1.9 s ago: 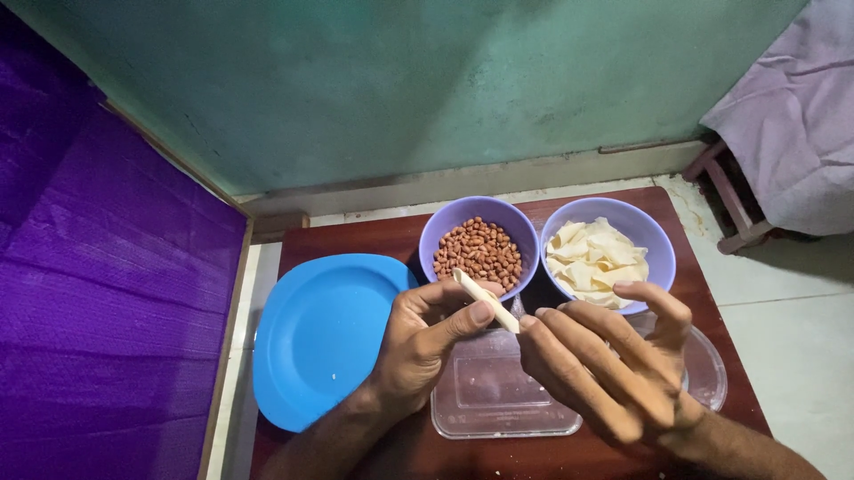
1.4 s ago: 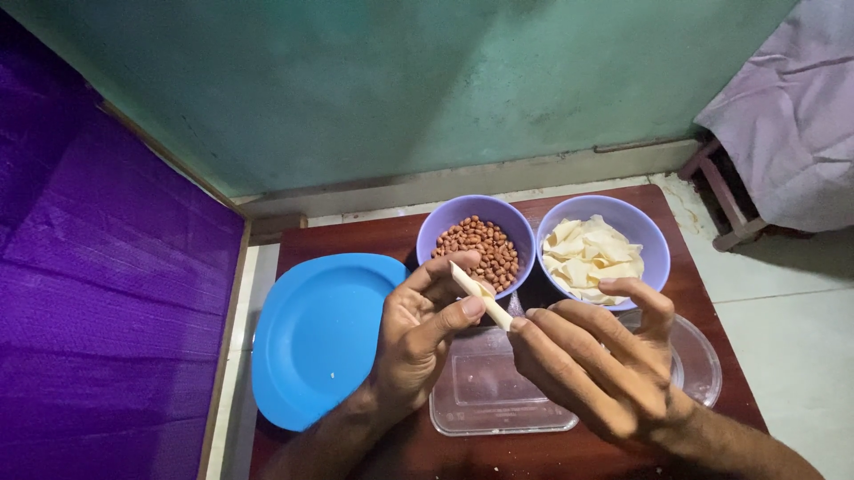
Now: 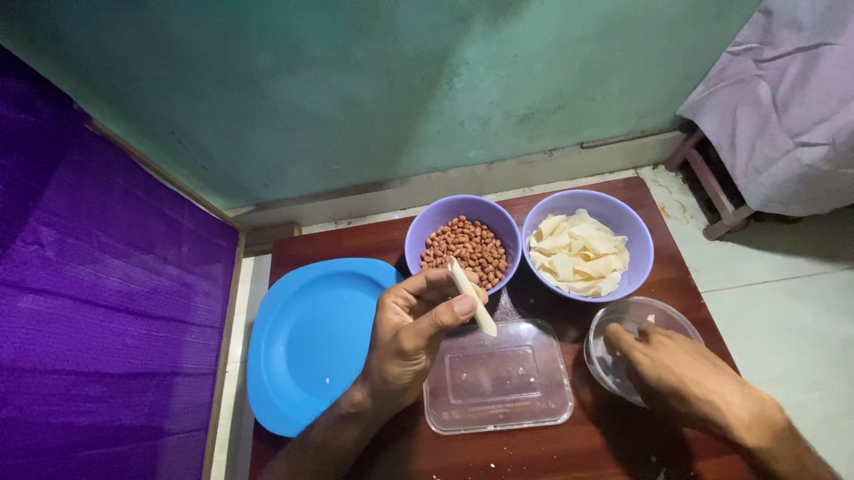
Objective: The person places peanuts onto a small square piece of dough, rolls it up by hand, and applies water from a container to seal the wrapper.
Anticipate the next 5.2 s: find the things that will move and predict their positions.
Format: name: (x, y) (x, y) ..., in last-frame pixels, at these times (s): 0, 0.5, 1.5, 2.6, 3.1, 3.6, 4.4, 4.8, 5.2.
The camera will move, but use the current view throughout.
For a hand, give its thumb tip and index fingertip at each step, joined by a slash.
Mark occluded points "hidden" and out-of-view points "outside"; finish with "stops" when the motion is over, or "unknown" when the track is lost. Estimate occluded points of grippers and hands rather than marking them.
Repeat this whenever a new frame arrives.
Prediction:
rolled dough wrapper: (472, 296) (477, 301) (496, 336) (495, 335) (499, 334) (498, 330) (498, 325) (499, 329) (501, 334)
left hand: (471, 303)/(477, 284) (478, 307)/(479, 284) (494, 347)/(488, 299) (494, 345)/(470, 304) (501, 347)/(459, 319) (503, 343)/(466, 318) (508, 351)/(486, 314) (513, 357)/(489, 327) (518, 364)/(504, 337)
right hand: (643, 373)/(624, 356) (617, 379)/(601, 341) (543, 366)/(543, 356) (528, 309)/(526, 297) (508, 323)/(508, 302) (508, 320)/(505, 304) (504, 315)/(526, 313) (507, 312)/(539, 335) (508, 323)/(538, 338)

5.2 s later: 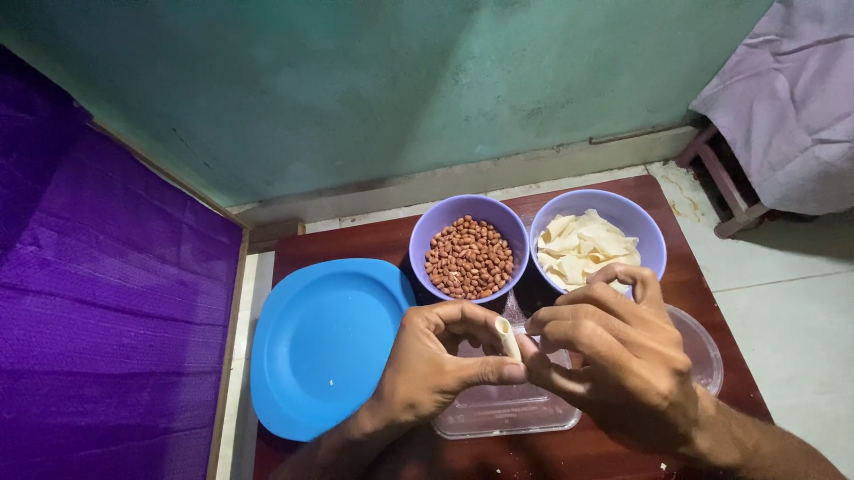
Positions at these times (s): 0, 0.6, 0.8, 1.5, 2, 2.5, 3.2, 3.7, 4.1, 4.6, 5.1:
rolled dough wrapper: (510, 344) (510, 344) (506, 340) (501, 332) (505, 337) (501, 329) (495, 326) (498, 329) (496, 326) (503, 336) (502, 332)
left hand: (528, 375)/(513, 346) (519, 366)/(510, 342) (510, 354)/(509, 341) (502, 348)/(503, 328) (506, 355)/(504, 338) (505, 343)/(502, 329) (501, 342)/(498, 334) (500, 343)/(501, 327) stops
right hand: (517, 333)/(549, 349) (538, 318)/(552, 322) (570, 316)/(578, 302) (564, 403)/(569, 404) (594, 412)/(605, 388) (543, 430)/(529, 448) (545, 426)/(542, 456) (593, 387)/(617, 402) (543, 413)/(547, 446) (575, 410)/(594, 423) (586, 408)/(603, 418)

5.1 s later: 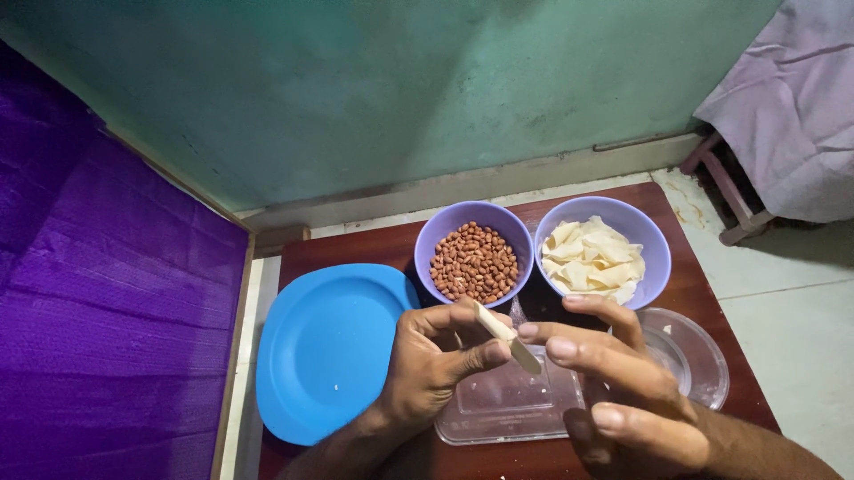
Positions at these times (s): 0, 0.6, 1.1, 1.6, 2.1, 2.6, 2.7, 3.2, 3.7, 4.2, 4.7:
right hand: (591, 412)/(608, 423) (582, 404)/(607, 404) (560, 394)/(570, 390) (573, 378)/(588, 376) (557, 383)/(567, 382) (551, 421)/(549, 353) (553, 431)/(554, 360) (575, 435)/(546, 378) (567, 406)/(591, 358) (567, 437)/(580, 377) (567, 442)/(561, 364)

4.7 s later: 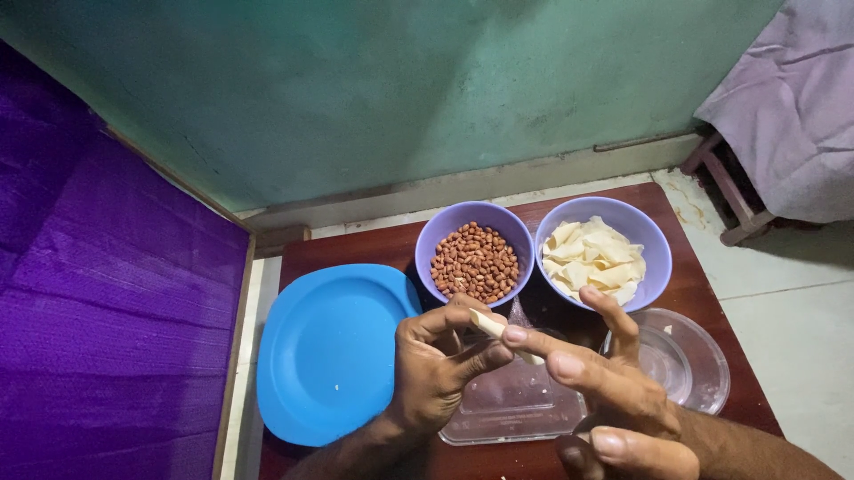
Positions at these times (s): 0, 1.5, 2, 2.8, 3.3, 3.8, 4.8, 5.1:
rolled dough wrapper: (499, 331) (483, 334) (486, 339) (377, 358) (296, 334) (294, 334) (288, 345) (289, 344)
left hand: (510, 354)/(503, 333) (490, 341)/(481, 331) (491, 347)/(482, 339) (363, 365)/(352, 345) (290, 342)/(260, 297) (294, 356)/(283, 354) (282, 361)/(278, 357) (283, 361)/(280, 355)
right hand: (568, 440)/(562, 362) (503, 359)/(499, 305) (500, 348)/(497, 326) (393, 378)/(383, 365) (307, 355)/(308, 349) (297, 350)/(299, 354) (300, 330)/(307, 327) (302, 326)/(306, 324)

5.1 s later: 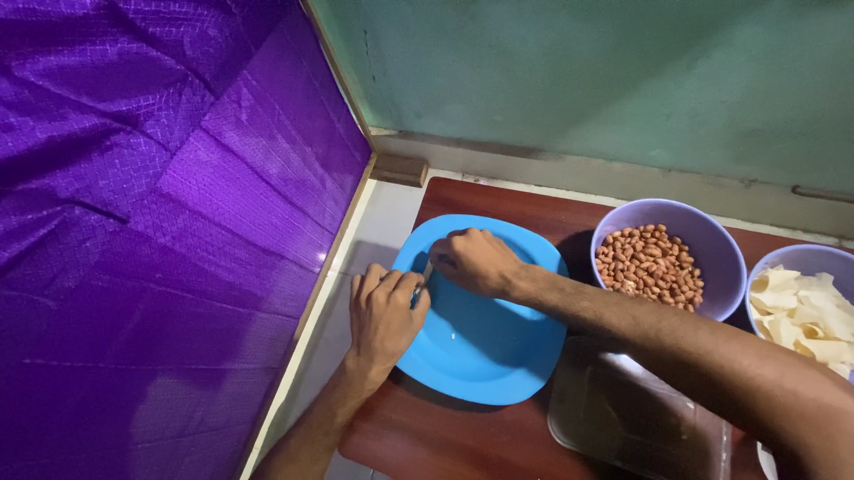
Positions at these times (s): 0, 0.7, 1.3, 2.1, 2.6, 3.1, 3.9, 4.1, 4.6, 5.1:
square dough wrapper: hidden hidden hidden (834, 303) outside (848, 311) (836, 313) (850, 315) outside outside
left hand: (415, 289)/(416, 283) (522, 294)/(499, 300) (660, 322)/(713, 271) (632, 296)/(668, 272) (654, 273)/(668, 272) (831, 324)/outside (805, 320)/(799, 307) (829, 324)/(812, 308) outside outside
right hand: (442, 262)/(443, 262) (657, 220)/(662, 222) outside/(851, 321) (825, 331)/(814, 313) outside outside (853, 353)/(851, 316) outside outside outside

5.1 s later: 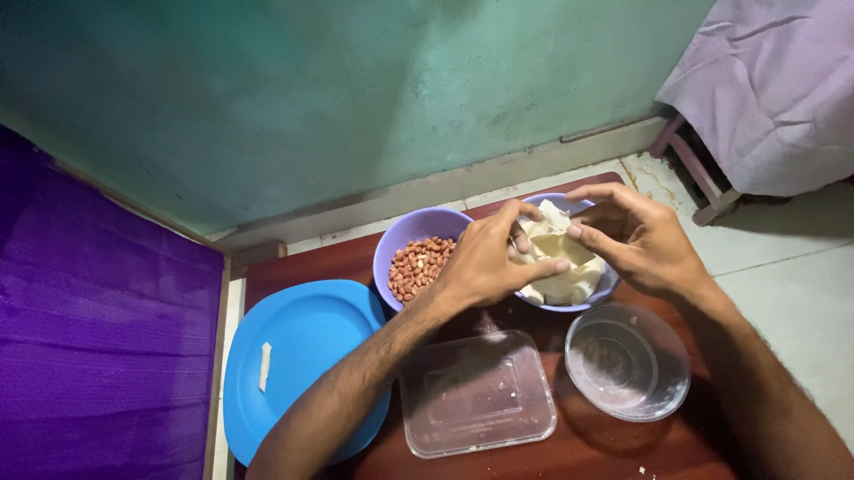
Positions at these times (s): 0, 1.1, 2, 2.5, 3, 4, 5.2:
left hand: (567, 269)/(541, 224) (539, 262)/(534, 210) (530, 245)/(527, 201) (533, 232)/(524, 197) (536, 229)/(538, 222) (536, 230)/(537, 216) (543, 235)/(539, 220)
right hand: (571, 237)/(565, 202) (565, 238)/(560, 220) (563, 233)/(562, 217) (568, 234)/(573, 197) (561, 240)/(558, 218) (558, 234)/(550, 225) (561, 237)/(553, 228)

